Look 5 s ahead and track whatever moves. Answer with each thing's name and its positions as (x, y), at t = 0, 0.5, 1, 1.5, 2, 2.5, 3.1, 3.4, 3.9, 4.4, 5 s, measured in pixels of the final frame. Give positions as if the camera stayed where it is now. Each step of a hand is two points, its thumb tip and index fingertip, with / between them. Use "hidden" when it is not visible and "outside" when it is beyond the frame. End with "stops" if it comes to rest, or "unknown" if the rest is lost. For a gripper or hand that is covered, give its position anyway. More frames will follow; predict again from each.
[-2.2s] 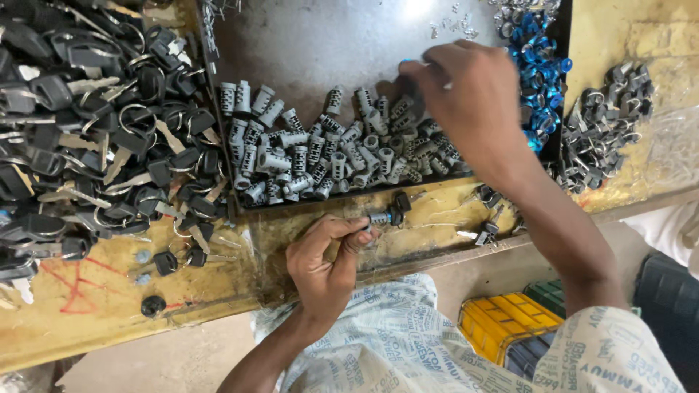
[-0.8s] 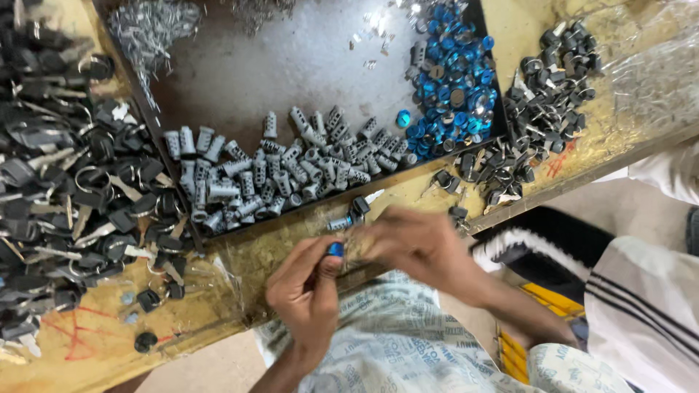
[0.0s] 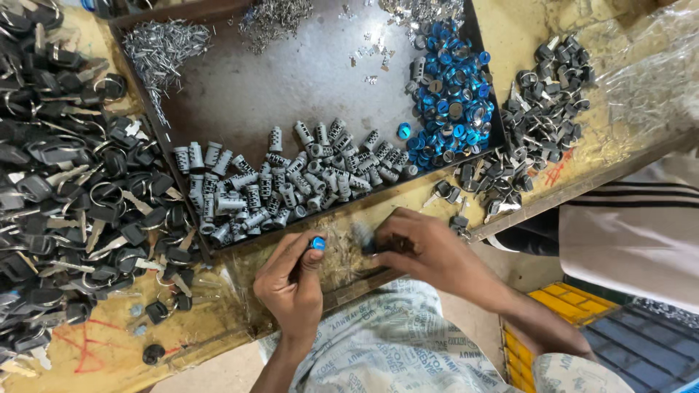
lock cylinder with black keys inserted: (371, 245) (359, 237) (345, 235) hidden hidden hidden hidden hidden hidden hidden hidden
grey lock cylinder with blue cap: (317, 245) (330, 254) (336, 251) hidden hidden hidden hidden hidden hidden hidden hidden
small metal shutter piece: hidden hidden hidden hidden hidden (388, 66) (344, 249) (325, 244) (340, 234) (329, 233) (339, 241)
left hand: (318, 244)/(316, 230) (334, 256)/(333, 243) (340, 256)/(346, 253) (331, 247)/(340, 252) (336, 246)/(343, 252) (328, 238)/(339, 245) (325, 247)/(341, 240) (319, 244)/(324, 240) (343, 239)/(347, 243) (330, 238)/(338, 239) (331, 244)/(329, 241)
right hand: (383, 261)/(383, 246) (362, 251)/(373, 242) (350, 255)/(359, 248) outside/(417, 9) (397, 75)/(394, 71) (394, 75)/(390, 65) (360, 234)/(364, 231) (338, 194)/(330, 186) (326, 71)/(323, 66) (351, 210)/(352, 209) (346, 236)/(349, 228)

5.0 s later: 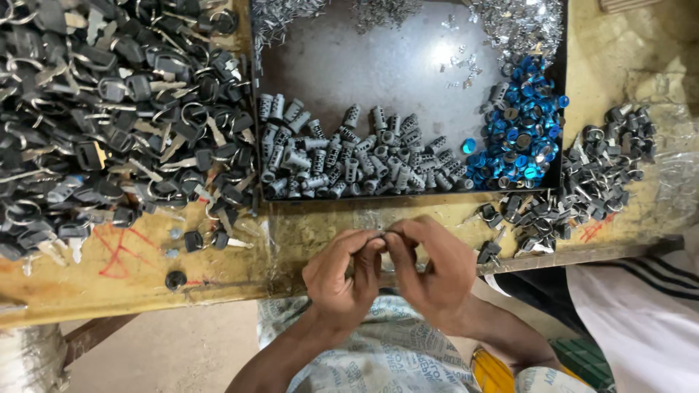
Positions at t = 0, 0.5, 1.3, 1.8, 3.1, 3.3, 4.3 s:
small metal shutter piece: (382, 235) (346, 220) (362, 227) (348, 218) (376, 232) (360, 225) (399, 230)
left hand: (375, 234)/(373, 231) (349, 225)/(356, 230) (366, 233)/(372, 237) (346, 225)/(359, 234) (370, 239)/(377, 238) (359, 232)/(367, 234) (391, 230)/(395, 245)
right hand: (389, 232)/(395, 225) (338, 72)/(323, 56) (323, 62)/(332, 62) (364, 166)/(372, 156) (392, 239)/(388, 226) (390, 140)/(382, 132) (413, 249)/(414, 221)

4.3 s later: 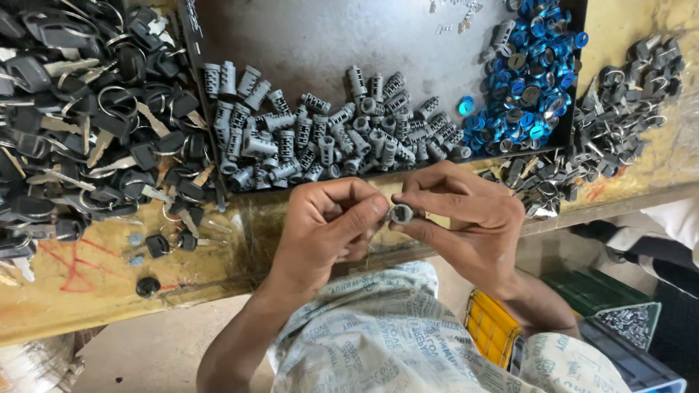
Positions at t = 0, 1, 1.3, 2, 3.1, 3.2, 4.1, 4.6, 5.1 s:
grey slotted lock cylinder: (401, 214) (386, 217) (380, 212) (364, 223) (372, 239) (368, 273) (379, 230) (379, 230) (372, 223)
blue lock cap: hidden hidden hidden hidden (379, 235) (369, 272) (382, 227) (382, 228) (374, 220)
black-headed keys on a ring: (490, 182) (490, 182) (490, 182) (490, 182) (490, 182) (490, 182) (479, 189) (443, 196) (419, 219)
left hand: (378, 205)/(383, 220) (372, 216)/(366, 223) (374, 195)/(366, 195) (359, 218)/(360, 214) (365, 245)/(359, 234) (370, 273)/(355, 256) (380, 231)/(381, 218) (390, 232)/(385, 217) (375, 227)/(378, 213)
right hand: (403, 221)/(403, 192) (389, 228)/(393, 202) (381, 228)/(387, 196) (466, 112)/(469, 103) (390, 246)/(397, 228) (386, 280)/(388, 256) (473, 204)/(490, 183) (446, 206)/(447, 178) (413, 224)/(429, 204)

